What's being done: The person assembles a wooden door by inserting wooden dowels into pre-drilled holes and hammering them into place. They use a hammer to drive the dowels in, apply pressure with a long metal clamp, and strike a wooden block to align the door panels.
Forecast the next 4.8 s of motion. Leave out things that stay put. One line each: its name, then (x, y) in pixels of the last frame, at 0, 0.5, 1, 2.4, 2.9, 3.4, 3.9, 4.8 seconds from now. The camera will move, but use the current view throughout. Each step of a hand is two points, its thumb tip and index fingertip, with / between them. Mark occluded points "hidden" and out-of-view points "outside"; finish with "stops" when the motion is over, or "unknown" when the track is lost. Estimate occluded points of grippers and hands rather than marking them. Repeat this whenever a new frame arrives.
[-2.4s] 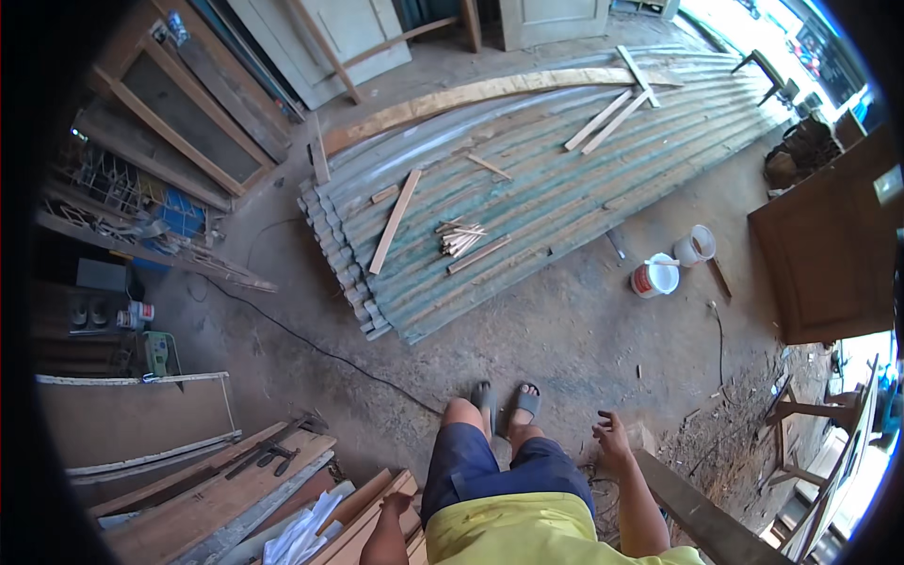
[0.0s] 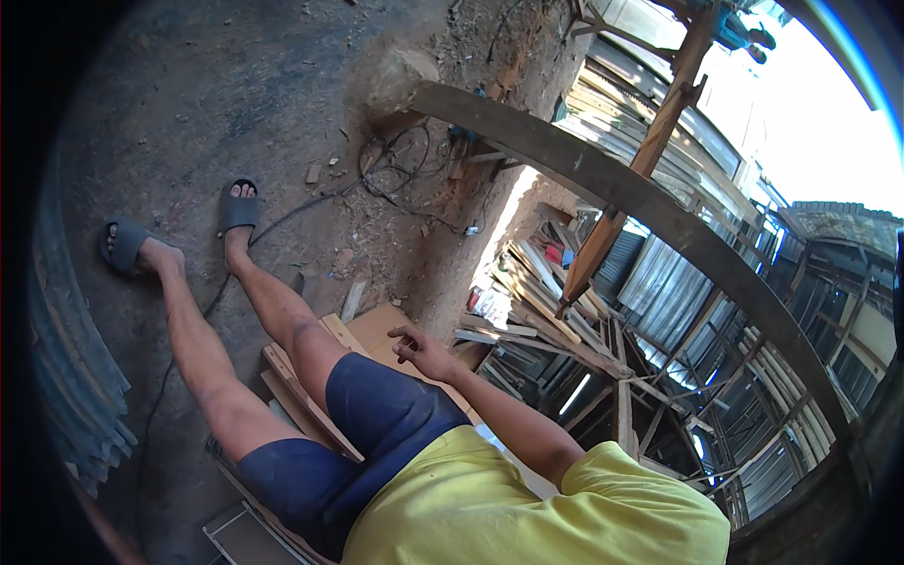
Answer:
bundle of wooden dowels: hidden hidden hidden (526, 254) (613, 271) (605, 249) (603, 232) (603, 245)
right hand: (395, 350)/(392, 338) (391, 350)/(386, 336) (351, 399)/(349, 388) (336, 384)/(330, 382) (429, 358)/(422, 356) (437, 349)/(430, 347) (461, 347)/(456, 344) (474, 324)/(470, 321)

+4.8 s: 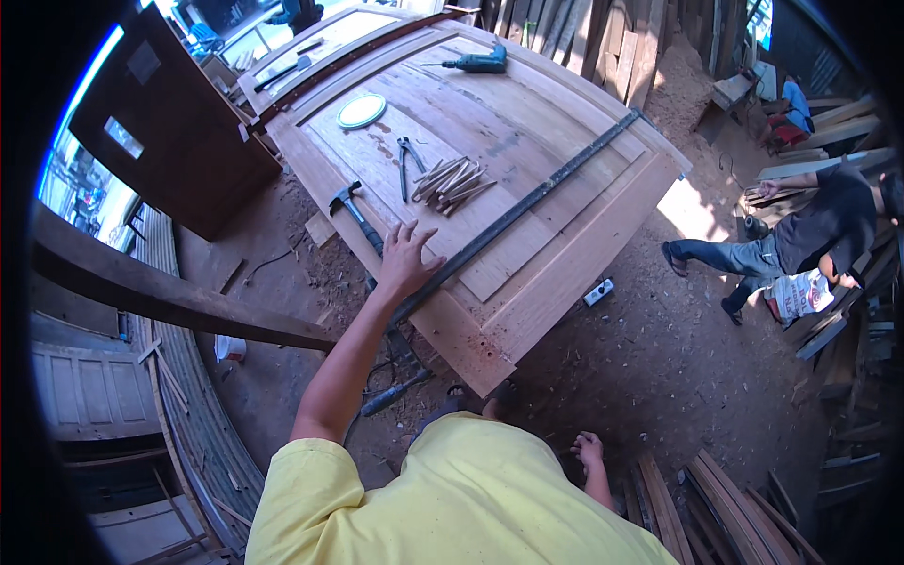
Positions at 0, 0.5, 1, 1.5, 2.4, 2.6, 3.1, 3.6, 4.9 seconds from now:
left hand: (441, 259)/(430, 227) (431, 267)/(413, 242) (430, 248)/(406, 231) (423, 248)/(388, 225) (398, 245)/(392, 230) (407, 234)/(394, 220) (400, 236)/(374, 227) (414, 243)/(383, 231) (572, 384)/(556, 389)
right hand: (578, 436)/(579, 432) (560, 471)/(562, 468) (561, 485)/(563, 486) (611, 459)/(609, 458) (601, 464)/(599, 465) (583, 469)/(580, 470) (557, 490)/(553, 494) (616, 465)/(613, 466) (709, 378)/(706, 380)

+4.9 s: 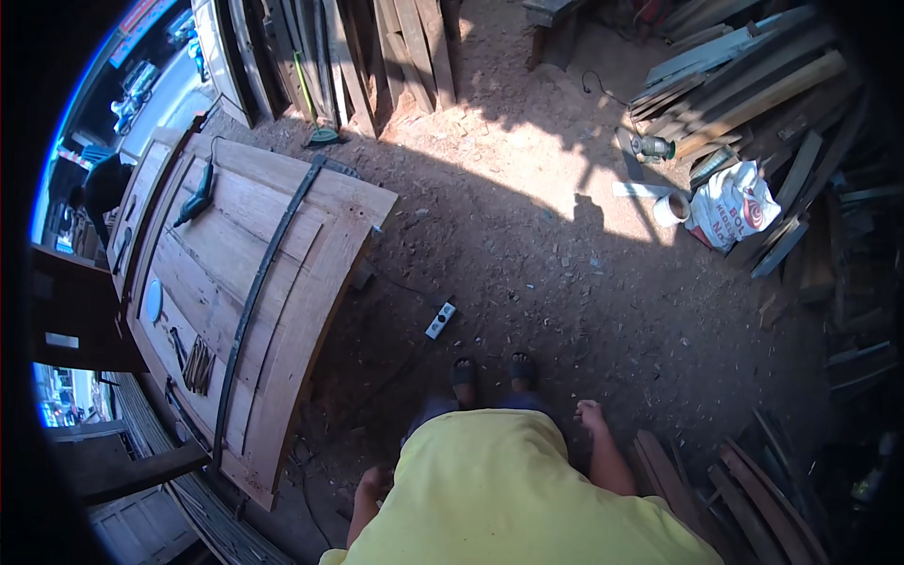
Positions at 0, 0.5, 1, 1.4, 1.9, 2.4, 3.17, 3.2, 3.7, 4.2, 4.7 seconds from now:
wooden dowel: hidden hidden hidden hidden hidden hidden (226, 440) (234, 453) (234, 461) (241, 429) (240, 401)
wooden dowel: hidden hidden hidden hidden hidden hidden (222, 429) (228, 441) (340, 551) hidden hidden
left hand: (382, 463)/(379, 463) (417, 490)/(416, 488) (448, 492)/(450, 492) (433, 506)/(438, 504) (432, 505)/(436, 503) (414, 504)/(419, 504) (259, 492)/(251, 489) (257, 492)/(251, 487) (326, 559)/(325, 550) (453, 508)/(456, 510) (390, 527)/(395, 523)
right hand: (576, 402)/(576, 401) (580, 398)/(581, 402) (543, 327)/(542, 327) (328, 338)/(322, 332) (213, 400)/(199, 394) (209, 357)/(202, 354) (227, 437)/(228, 430) (233, 448)/(235, 443) (238, 466)/(243, 461) (243, 432)/(245, 424) (243, 404)/(245, 397)

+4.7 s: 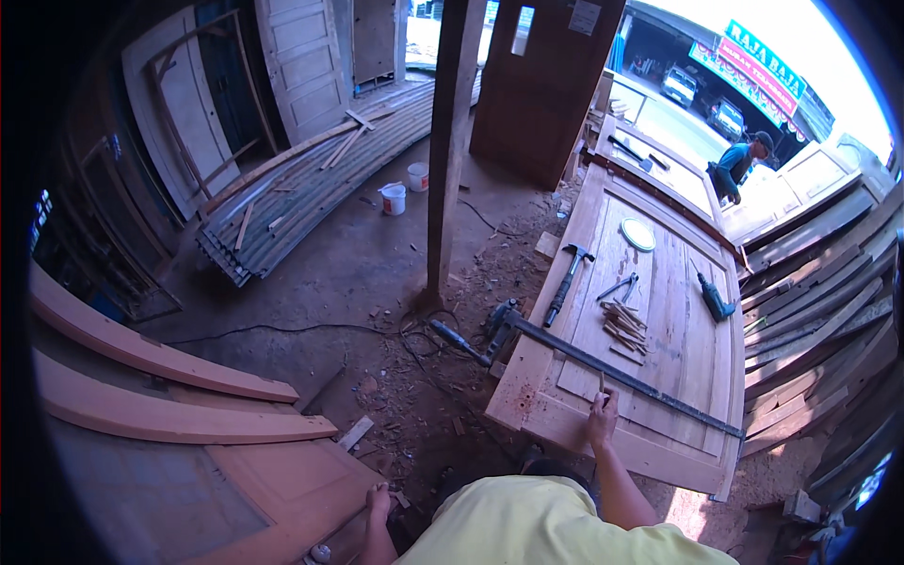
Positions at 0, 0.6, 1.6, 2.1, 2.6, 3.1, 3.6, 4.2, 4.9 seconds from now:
claw hammer with black grip: (565, 284) (565, 284) (570, 288) (602, 306) (603, 421) (595, 441) (618, 416) (563, 427) (583, 449)
wooden dowel: (602, 386) (650, 408) (496, 392) (518, 387) (522, 393) (535, 391) stops
wooden dowel: hidden hidden (473, 399) (501, 393) hidden hidden hidden (489, 400) (478, 404)
left hand: (387, 484)/(390, 488) (422, 554)/(426, 562) (490, 391)/(489, 388) (515, 388)/(513, 384) (522, 398)/(527, 389) (533, 394)/(540, 384) (527, 390)/(528, 376) (500, 396)/(494, 392) (481, 389)/(480, 386)
right hand: (603, 393)/(603, 392) (646, 414)/(649, 407) (539, 308)/(565, 300) (598, 328)/(603, 313) (585, 448)/(592, 438) (582, 461)/(597, 441) (587, 451)/(614, 419) (574, 445)/(591, 418) (575, 468)/(594, 440)

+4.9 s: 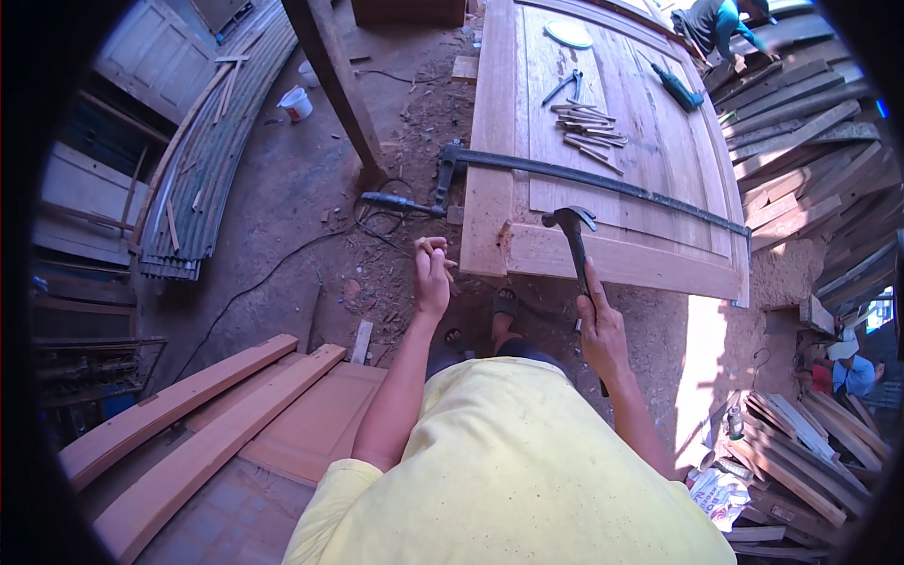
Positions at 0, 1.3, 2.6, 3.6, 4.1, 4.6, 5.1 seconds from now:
claw hammer with black grip: (582, 275) (566, 264) (576, 247) (586, 298) (672, 348) (707, 355) (733, 350)
wooden dowel: (446, 263) (502, 238) stops
left hand: (443, 244)/(441, 242) (513, 240)/(507, 232) (469, 255)/(469, 247) (476, 238)/(476, 225) (581, 163)/(585, 151) (584, 142)/(581, 135) (725, 264)/(720, 259)
right hand: (581, 299)/(591, 261) (567, 304)/(581, 256) (570, 292)/(589, 245) (588, 328)/(598, 290) (665, 370)/(680, 343) (700, 367)/(711, 356) (728, 361)/(737, 353)

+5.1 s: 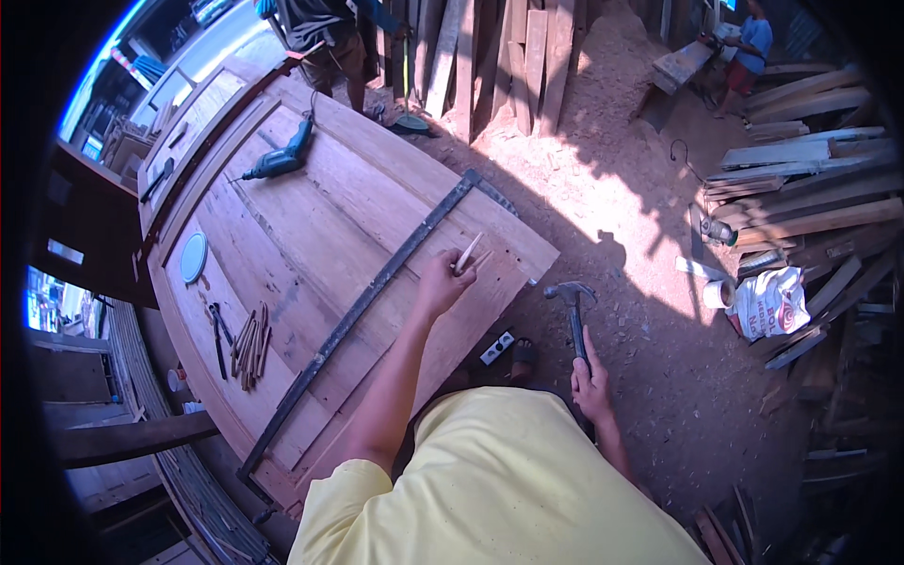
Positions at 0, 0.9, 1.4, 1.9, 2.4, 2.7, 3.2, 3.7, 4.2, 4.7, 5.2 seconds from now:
claw hammer with black grip: (578, 336) (627, 282) (563, 242) (575, 228) (584, 247) (603, 268) (599, 264) (590, 256) (570, 268) (574, 248) (669, 198)
wooden dowel: (480, 263) (510, 243) (510, 252) stops
wooden dowel: (468, 253) (517, 180) (447, 265) (444, 266) (481, 273) (496, 258) (506, 258) (515, 256) stops
left hand: (471, 269)/(465, 265) (501, 200)/(489, 210) (449, 284)/(435, 268) (449, 286)/(437, 272) (481, 283)/(468, 272) (495, 262)/(498, 257) (503, 260)/(504, 256) (512, 258)/(510, 254) (522, 255)/(513, 253) (470, 280)/(465, 280) (471, 286)/(469, 281)
right hand: (578, 360)/(588, 330) (629, 300)/(630, 269) (578, 267)/(568, 227) (586, 256)/(582, 216) (593, 269)/(588, 232) (608, 281)/(606, 249) (607, 280)/(602, 250) (601, 274)/(593, 239) (589, 290)/(576, 253) (591, 271)/(586, 228) (639, 260)/(644, 217)

